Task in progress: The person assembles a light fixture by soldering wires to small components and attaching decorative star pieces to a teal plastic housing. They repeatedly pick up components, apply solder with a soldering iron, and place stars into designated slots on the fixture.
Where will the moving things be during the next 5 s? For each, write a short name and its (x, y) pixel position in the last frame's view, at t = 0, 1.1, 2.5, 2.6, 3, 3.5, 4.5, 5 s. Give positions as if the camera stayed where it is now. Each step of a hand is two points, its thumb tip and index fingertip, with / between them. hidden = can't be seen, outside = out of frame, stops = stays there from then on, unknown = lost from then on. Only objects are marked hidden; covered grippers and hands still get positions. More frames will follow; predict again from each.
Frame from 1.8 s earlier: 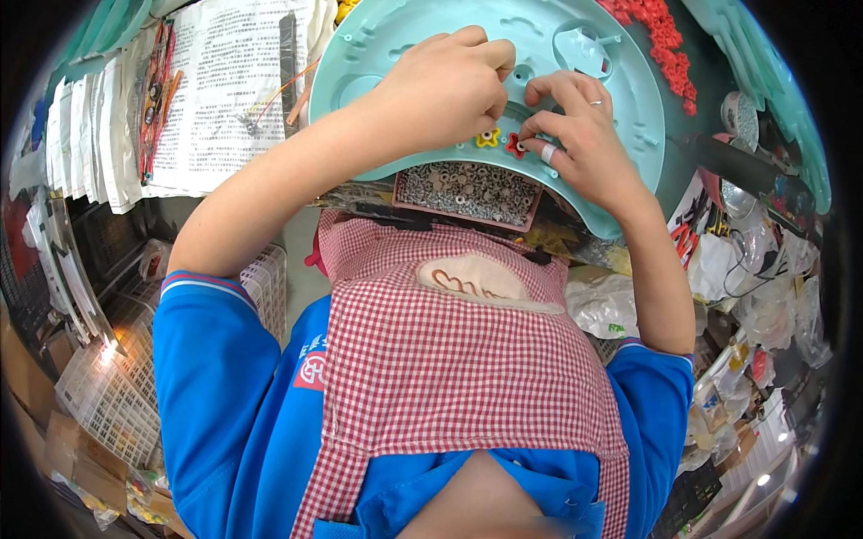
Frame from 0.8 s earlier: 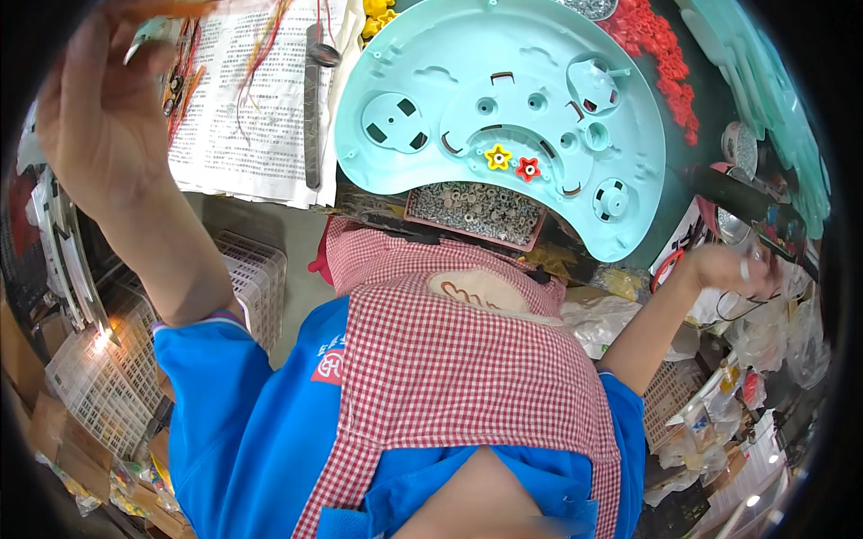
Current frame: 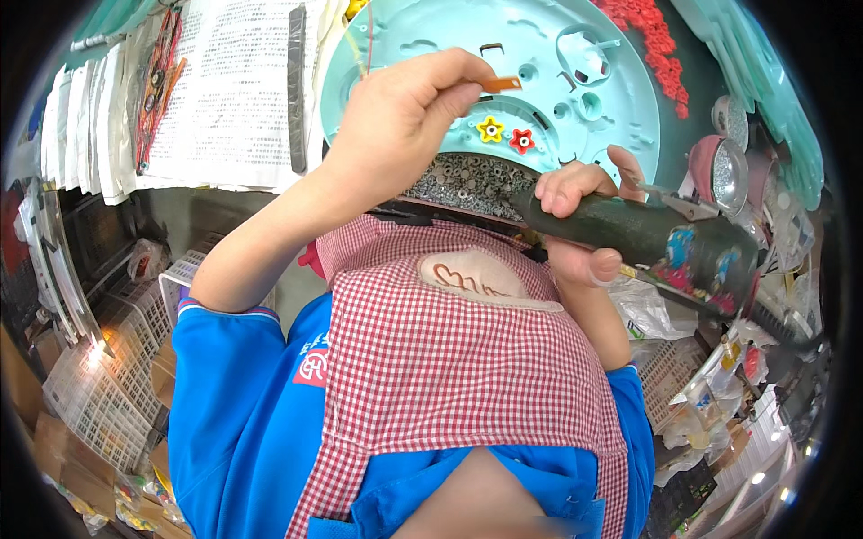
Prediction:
dark electric screwdriver: (647, 240) (682, 251) (677, 201) (676, 192) (696, 191) (664, 172) (689, 167) (628, 170)
wire harness with orange circuit board and speaker: (438, 81) (399, 133) (435, 99) (433, 98) (434, 98) (429, 92) stops
left hand: (475, 94)/(487, 81) (500, 193)/(503, 176) (486, 130)/(482, 129) (487, 130)/(482, 129) (505, 148)/(497, 137) (476, 161)/(469, 125) (479, 154)/(481, 128) (462, 157)/(468, 125)
right hand: (616, 276)/(606, 131) (696, 367)/(724, 149) (646, 236)/(656, 70) (641, 223)/(647, 65) (715, 298)/(708, 71) (660, 275)/(649, 48) (736, 292)/(709, 62) (604, 261)/(604, 43)

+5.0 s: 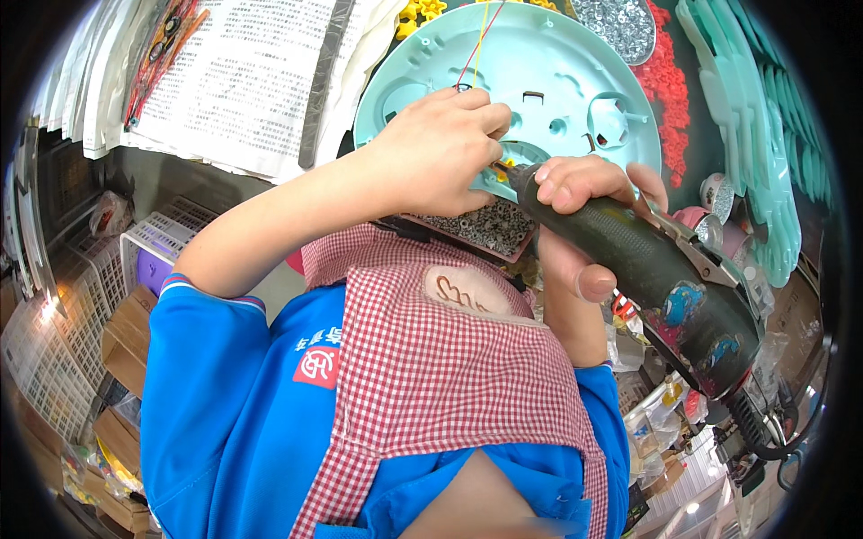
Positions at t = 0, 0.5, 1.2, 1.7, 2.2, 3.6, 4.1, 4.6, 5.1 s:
dark electric screwdriver: (641, 263) (638, 306) (666, 335) (688, 312) (684, 302) (678, 258) (675, 264) (682, 265) (710, 313)
wire harness with orange circuit board and speaker: (469, 119) (480, 147) (480, 147) (480, 147) (480, 147) (495, 156) (488, 159) (492, 159) (530, 179)
left hand: (475, 188)/(488, 158) (476, 214)/(490, 190) (477, 226)/(491, 216) (503, 225)/(528, 198) (502, 196)/(520, 187) (435, 120)/(445, 101) (440, 121)/(447, 97) (456, 128)/(464, 101) (589, 170)/(601, 160)
right hand: (605, 331)/(653, 143) (634, 381)/(664, 218) (654, 418)/(723, 259) (683, 396)/(736, 244) (684, 396)/(741, 242) (652, 302)/(652, 131) (642, 327)/(662, 142) (670, 332)/(693, 139) (695, 374)/(744, 250)

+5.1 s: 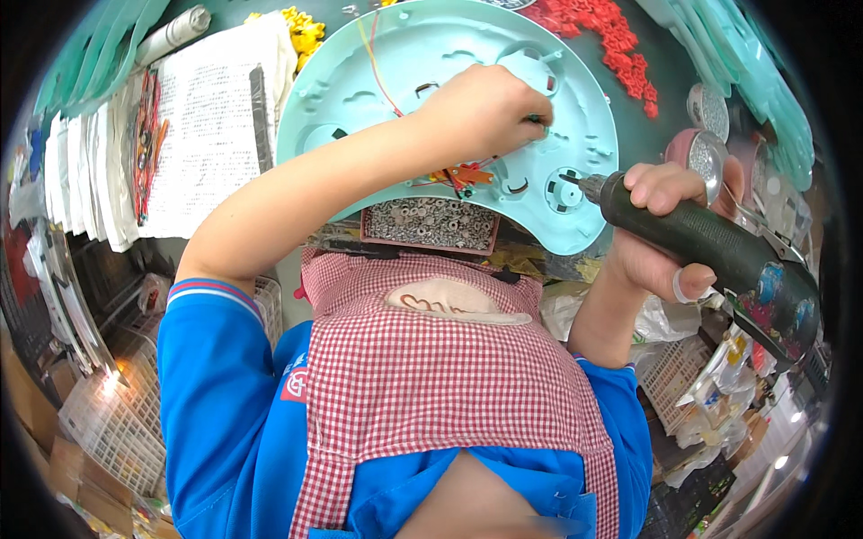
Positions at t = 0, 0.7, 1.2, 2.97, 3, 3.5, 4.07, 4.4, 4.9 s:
dark electric screwdriver: (708, 245) (723, 155) (728, 211) (710, 231) (711, 232) (712, 237) (722, 221) (711, 223) (701, 215)
left hand: (533, 134)/(545, 119) (518, 142)/(522, 131) (567, 133)/(576, 118) (541, 141)/(569, 130) (542, 142)/(569, 129) (531, 151)/(562, 129) (534, 59)/(545, 51) outside (519, 57)/(527, 44)
right hand: (706, 332)/(728, 148) (708, 138)/(716, 100) (761, 298)/(784, 162) (712, 331)/(743, 135) (711, 331)/(743, 135) (719, 345)/(762, 153) (736, 314)/(764, 154) (711, 290)/(717, 125) (681, 231)/(693, 98)

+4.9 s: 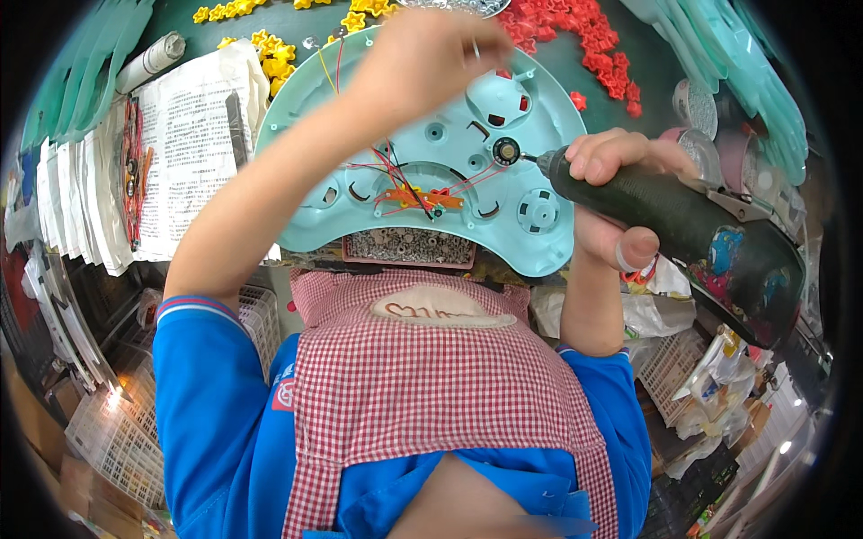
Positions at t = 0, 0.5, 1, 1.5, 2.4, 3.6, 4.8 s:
dark electric screwdriver: (681, 229) (680, 252) (683, 230) (686, 198) (740, 189) stops
wire harness with orange circuit board and speaker: (415, 191) (415, 191) (415, 191) (421, 202) (380, 197) (382, 200) (415, 199)
left hand: (488, 68)/(496, 53) (494, 171)/(490, 156) (450, 157)/(450, 140) (431, 156)/(432, 150) (429, 163)/(432, 166) (404, 217)/(380, 145) (436, 225)/(437, 134)
right hand: (652, 256)/(673, 103) (681, 367)/(734, 151) (670, 328)/(684, 93) (700, 259)/(677, 78) (447, 176)/(434, 154) (468, 129)/(443, 122) (488, 151)/(466, 135)

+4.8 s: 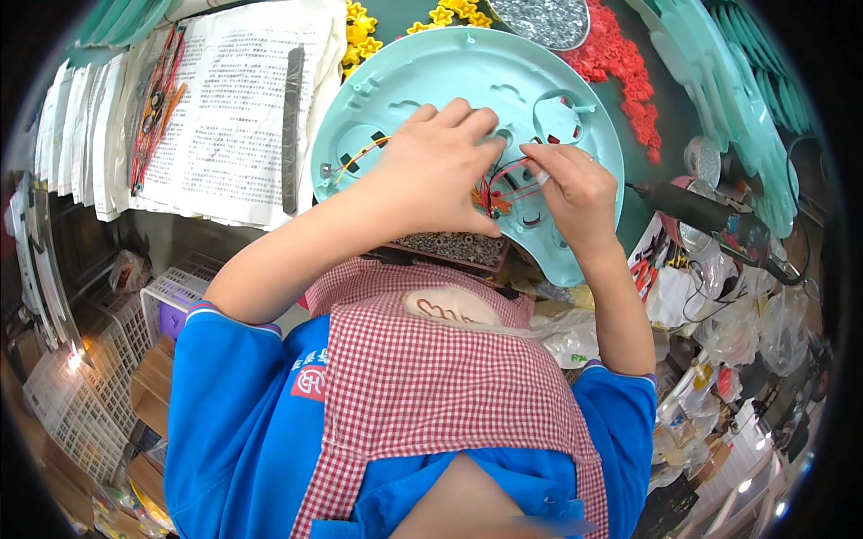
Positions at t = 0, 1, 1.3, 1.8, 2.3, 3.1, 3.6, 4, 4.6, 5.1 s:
teal plastic housing: hidden (712, 64) (712, 64) (709, 54) (702, 39) (704, 55) (490, 130) (478, 135) stops
wire harness with orange circuit board and speaker: (494, 191) (471, 186) hidden hidden hidden hidden hidden hidden hidden hidden
yellow plastic star: hidden hidden hidden hidden hidden hidden outside (480, 198) (461, 197) (462, 189)
red plastic star: hidden hidden hidden hidden hidden hidden hidden (614, 141) (516, 178) (485, 196)
left hand: (479, 224)/(499, 141) (378, 220)/(382, 203) (126, 10)/outside unknown
right hand: (539, 167)/(527, 148) (659, 106)/(677, 89) (693, 109)/(711, 100) (701, 110)/(712, 102) (704, 95)/(710, 87) (725, 107)/(735, 105) (555, 261)/(554, 253) (616, 140)/(613, 124) (537, 187)/(528, 166) (500, 202)/(492, 192)

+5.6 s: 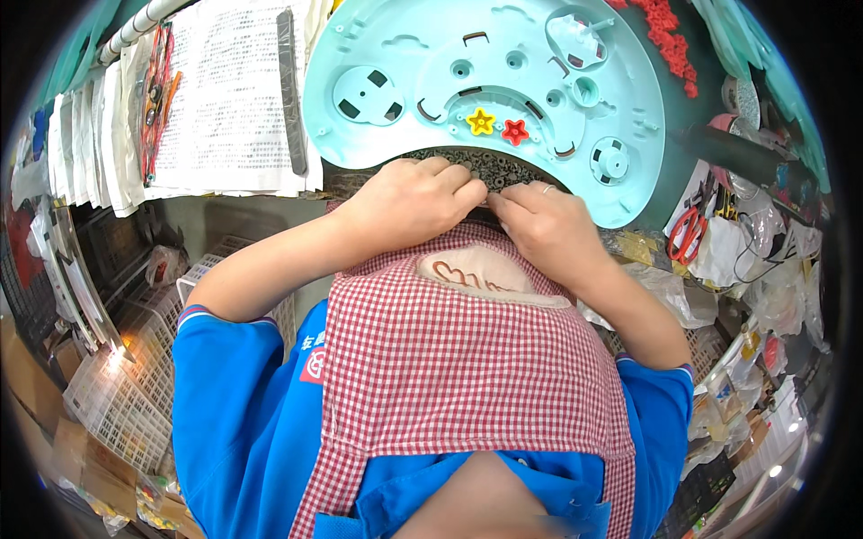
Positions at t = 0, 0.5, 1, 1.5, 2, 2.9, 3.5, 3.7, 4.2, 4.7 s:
dark electric screwdriver: (744, 159) (744, 159) (744, 159) (744, 159) (747, 134) (757, 261) (616, 258) (598, 244) (689, 246) (709, 235)
wire harness with orange circuit board and speaker: hidden hidden (156, 105) (156, 105) (158, 75) (183, 29) (397, 96) (387, 93) (383, 110) (387, 105)
left hand: (451, 198)/(458, 193) (467, 112)/(473, 106) (479, 111)/(479, 105) (457, 130)/(465, 108) (159, 97)/(156, 98) unknown
right hand: (505, 211)/(498, 199) (541, 165)/(531, 151) (534, 129)/(536, 116) (556, 130)/(550, 109) (748, 140)/(739, 117) (743, 306)/(752, 163) (570, 255)/(597, 125) (562, 255)/(593, 116) (697, 332)/(716, 129) (700, 287)/(695, 93)

